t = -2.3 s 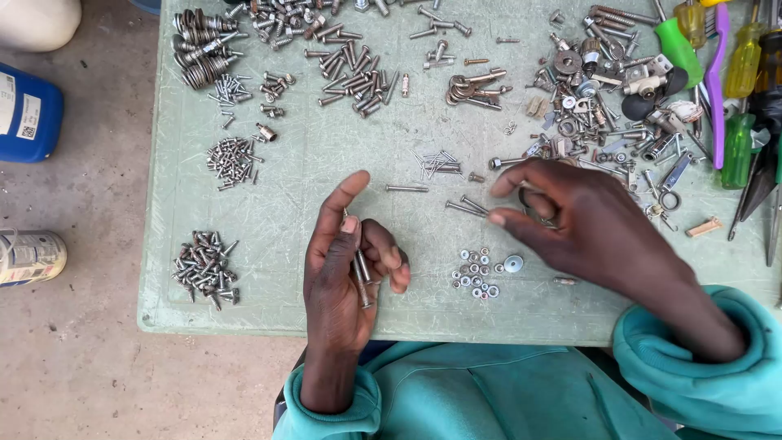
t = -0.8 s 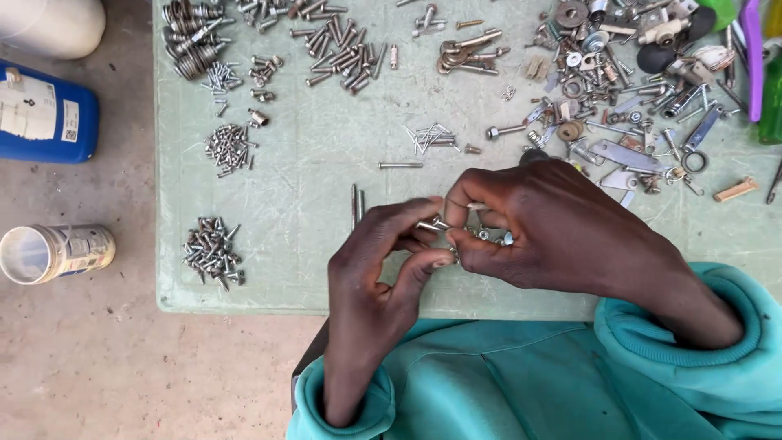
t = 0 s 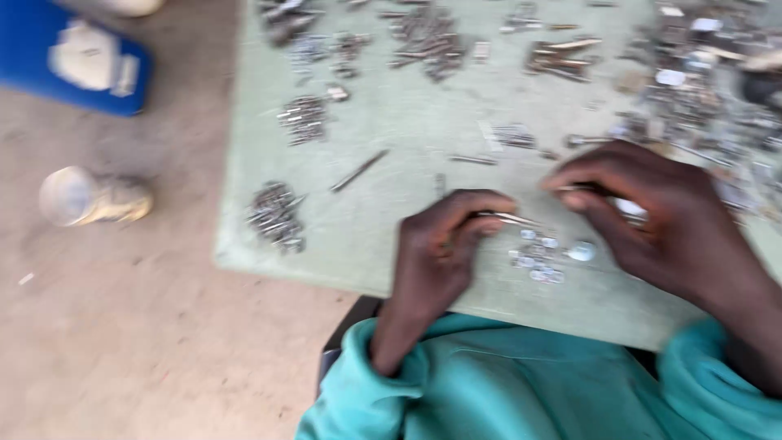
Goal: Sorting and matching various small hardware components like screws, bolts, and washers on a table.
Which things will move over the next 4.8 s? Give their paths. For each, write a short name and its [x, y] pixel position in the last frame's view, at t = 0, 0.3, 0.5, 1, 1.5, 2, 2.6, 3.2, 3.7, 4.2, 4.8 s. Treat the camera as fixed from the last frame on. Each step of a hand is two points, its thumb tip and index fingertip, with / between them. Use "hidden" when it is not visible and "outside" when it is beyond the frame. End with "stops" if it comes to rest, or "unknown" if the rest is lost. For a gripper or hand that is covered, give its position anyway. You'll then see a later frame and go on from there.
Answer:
thin silver screw: [511, 219] [489, 211] [479, 194] [455, 153] stops
thin silver screw: hidden [495, 205] [500, 207] [513, 212] [474, 50] stops
slim silver bolt: hidden hidden hidden hidden hidden [624, 233] [601, 248] [600, 252] [579, 261] [612, 215] hidden
rusty bolt: [574, 187] [557, 200] [575, 183] [595, 198] [587, 191] [579, 183] [579, 183] [579, 183] [579, 183] [579, 183] [578, 211]
small hex nut: hidden hidden hidden hidden hidden hidden [568, 248] [578, 251] [541, 239] [507, 227] [516, 233]
left hand: [490, 213]/[511, 208] [469, 204]/[485, 207] [495, 201]/[504, 192] [504, 209]/[518, 200] [589, 213]/[585, 212] [553, 262]/[550, 251] [567, 253]/[561, 240] [581, 258]/[572, 246] [603, 263]/[602, 256] [504, 233]/[505, 226] [512, 239]/[515, 225]
right hand: [567, 197]/[554, 191] [539, 217]/[516, 191] [577, 193]/[548, 163] [588, 212]/[594, 187] [590, 228]/[591, 182] [626, 244]/[641, 220] [622, 257]/[629, 243] [617, 257]/[624, 250] [611, 256]/[599, 273] [610, 218]/[623, 185] [597, 221]/[597, 213]

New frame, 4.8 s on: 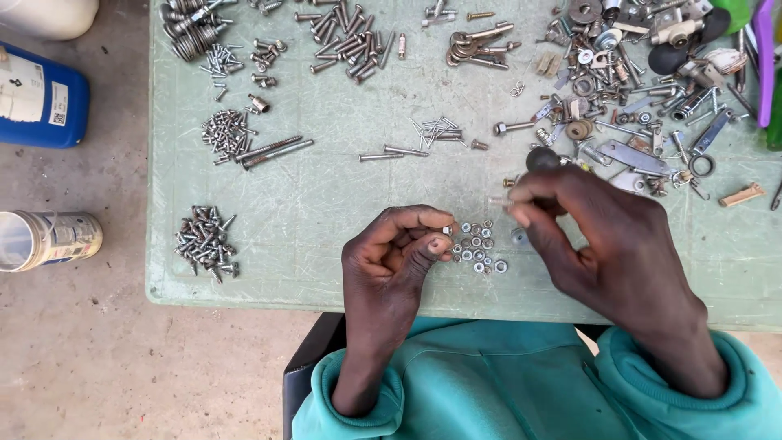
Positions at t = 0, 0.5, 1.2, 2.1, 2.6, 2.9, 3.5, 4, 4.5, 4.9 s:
rusty bolt: [501, 202] [482, 234] [496, 247] [497, 240] [495, 232] [493, 250] [543, 221] [564, 232] [538, 244] [543, 256]
small hex nut: [446, 230] [465, 235] hidden hidden hidden [441, 220] hidden hidden hidden [435, 225]
left hand: [443, 237]/[445, 222] [462, 235]/[465, 223] [463, 241]/[485, 250] [471, 236]/[492, 245] [472, 221]/[459, 254] [440, 229]/[444, 203] [473, 255]/[485, 236] [509, 238]/[508, 223] [513, 238]/[510, 230] [510, 245]/[517, 256]
right hand: [519, 210]/[517, 202] [506, 242]/[501, 229] [523, 239]/[523, 251] [508, 231]/[512, 245] [499, 234]/[508, 229] [503, 254]/[501, 248] [553, 218]/[563, 199] [571, 240]/[581, 217] [561, 248]/[565, 240] [577, 251]/[563, 246]

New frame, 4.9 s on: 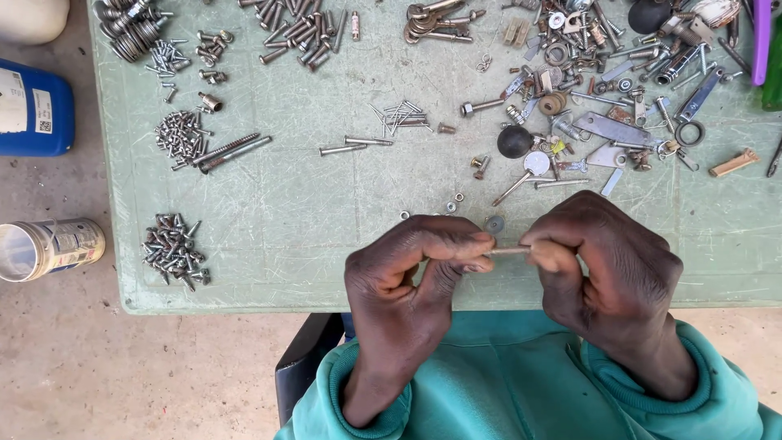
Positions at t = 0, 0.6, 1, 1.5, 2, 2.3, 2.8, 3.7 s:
rusty bolt: [510, 251] [497, 239] [482, 248] [459, 256] [459, 262] [462, 256] hidden hidden
left hand: [472, 241]/[481, 253] [449, 236]/[461, 247] [440, 241]/[450, 253] [448, 264]/[444, 244] [444, 256]/[457, 246] [449, 246]/[453, 247] outside [390, 251]/[399, 234]
right hand: [543, 245]/[533, 237] [511, 243]/[515, 231] [503, 263]/[502, 250] [487, 262]/[481, 264] [479, 284]/[484, 302] [496, 264]/[489, 316] [609, 219]/[585, 218] [697, 50]/[689, 33]

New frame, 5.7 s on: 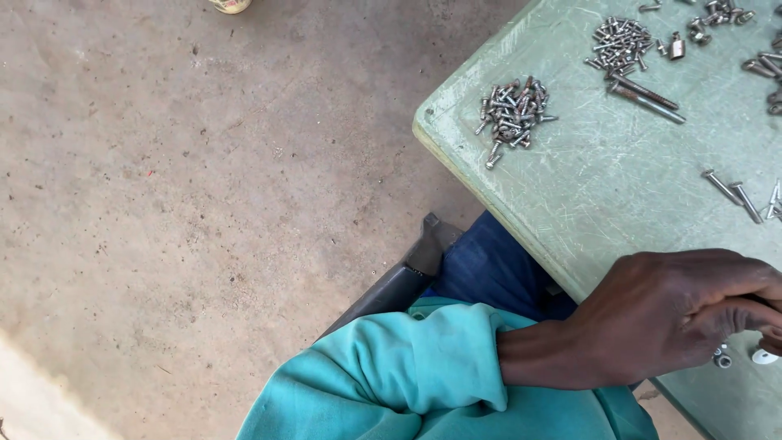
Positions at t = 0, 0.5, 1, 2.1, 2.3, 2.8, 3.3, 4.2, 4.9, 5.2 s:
left hand: [745, 313]/outside [715, 292]/outside [356, 135]/[368, 129] [380, 183]/[379, 174] [385, 176]/[382, 173] [350, 148]/[348, 150] [579, 222]/[581, 224] outside/[780, 303] outside outside

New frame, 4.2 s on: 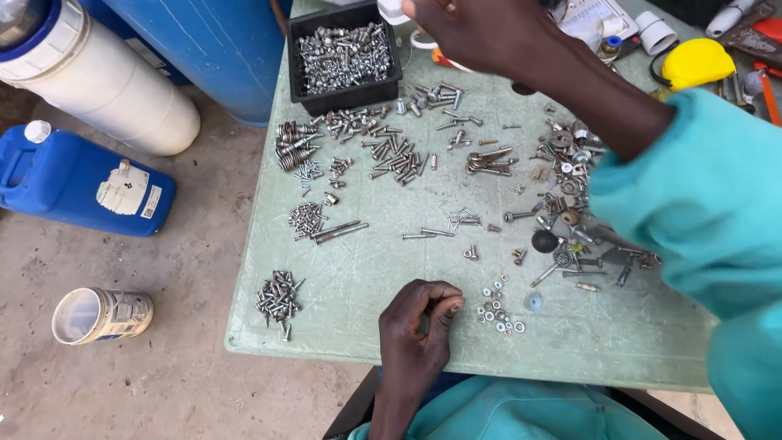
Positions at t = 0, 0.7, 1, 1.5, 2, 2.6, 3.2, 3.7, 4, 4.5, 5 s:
left hand: [455, 296]/[459, 299] [496, 205]/[500, 190] [539, 202]/[561, 179] [511, 193]/[538, 177] [487, 206]/[553, 145] [507, 186]/[542, 157] [537, 190]/[544, 187] [519, 186]/[524, 177] [529, 182]/[532, 179] [543, 175]/[559, 165] [538, 167]/[554, 157]
right hand: [413, 4]/[432, 19] [602, 166]/[588, 153] [605, 164]/[596, 154] [580, 213]/[572, 209] [613, 177]/[596, 156] [616, 190]/[563, 166] [588, 157]/[573, 154] [574, 160]/[575, 150] [590, 172]/[579, 172] [623, 122]/[618, 121] [636, 123]/[595, 119]

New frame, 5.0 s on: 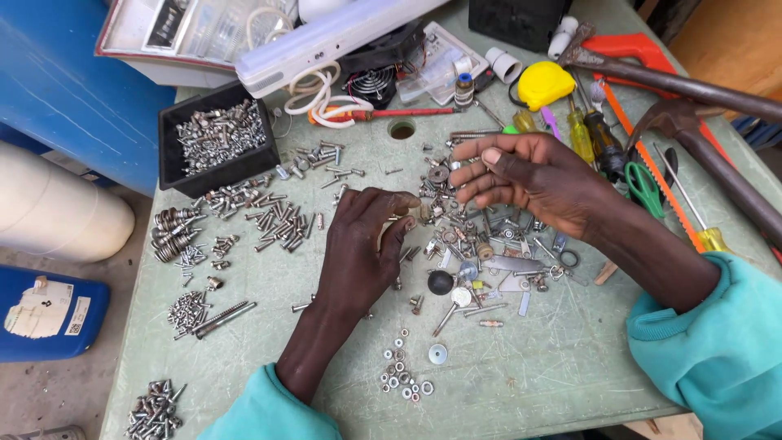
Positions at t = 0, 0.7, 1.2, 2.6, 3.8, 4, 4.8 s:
left hand: [406, 218]/[418, 206] [436, 232]/[435, 222] [190, 111]/[147, 125] [408, 246]/[411, 245] [421, 244]/[424, 241] [422, 248]/[421, 244] [415, 257]/[414, 273]
right hand: [482, 159]/[455, 160] [452, 207]/[434, 196] [457, 177]/[434, 174] [466, 223]/[459, 212] [449, 253]/[447, 234] [448, 254]/[443, 237] [447, 244]/[442, 244]

